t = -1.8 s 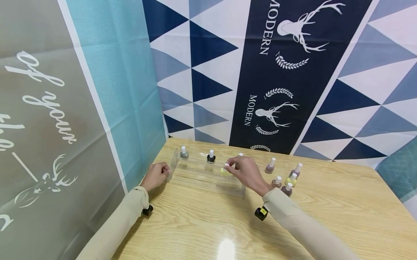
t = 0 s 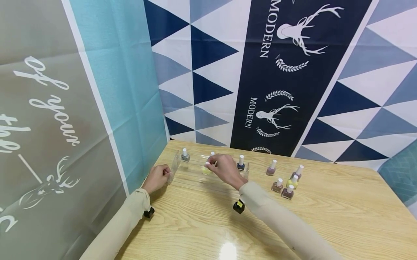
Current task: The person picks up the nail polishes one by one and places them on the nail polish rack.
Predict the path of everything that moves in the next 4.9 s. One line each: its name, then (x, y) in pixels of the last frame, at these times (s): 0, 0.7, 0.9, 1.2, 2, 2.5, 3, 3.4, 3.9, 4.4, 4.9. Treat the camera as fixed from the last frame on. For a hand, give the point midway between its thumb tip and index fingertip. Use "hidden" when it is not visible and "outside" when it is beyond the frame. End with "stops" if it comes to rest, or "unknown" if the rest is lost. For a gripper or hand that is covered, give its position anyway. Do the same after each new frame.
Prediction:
pale yellow nail polish bottle: (206, 169) (198, 168) (195, 168) (192, 167) (185, 165) stops
right hand: (212, 166) (204, 164) (201, 164) (197, 163) (190, 160) (187, 162) (187, 163) (187, 160) (197, 155) (212, 154) (228, 156)

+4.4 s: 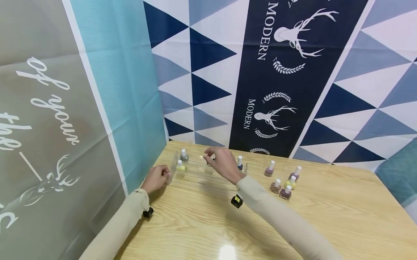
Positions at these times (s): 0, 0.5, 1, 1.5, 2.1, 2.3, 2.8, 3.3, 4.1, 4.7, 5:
right hand: (210, 155) (226, 157) (239, 158) (251, 161) (270, 165) (276, 169) (290, 176) (296, 184) (296, 189) stops

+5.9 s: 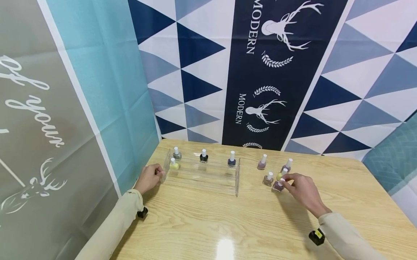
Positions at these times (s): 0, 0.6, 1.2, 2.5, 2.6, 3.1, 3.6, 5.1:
dark purple nail polish bottle: (279, 185) (277, 186) (276, 185) (272, 182) (271, 182) (270, 180) (267, 179) (256, 171)
right hand: (289, 181) (287, 181) (286, 181) (282, 178) (282, 178) (280, 175) (277, 174) (266, 168)

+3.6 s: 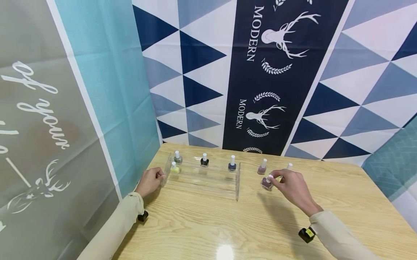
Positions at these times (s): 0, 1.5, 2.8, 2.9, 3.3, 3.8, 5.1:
dark purple nail polish bottle: (267, 183) (256, 175) (245, 173) (243, 172) (239, 171) (236, 171) (224, 167)
right hand: (277, 178) (266, 172) (253, 169) (252, 169) (248, 167) (244, 167) (232, 164)

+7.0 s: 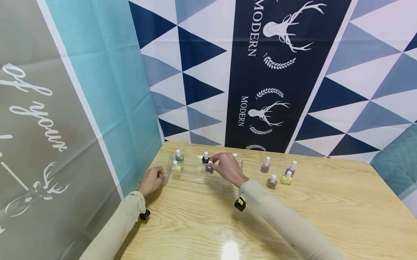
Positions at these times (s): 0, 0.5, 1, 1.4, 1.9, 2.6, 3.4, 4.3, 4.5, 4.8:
right hand: (215, 165) (213, 166) (211, 167) (210, 167) (213, 166) (239, 165) (271, 166) (282, 175) stops

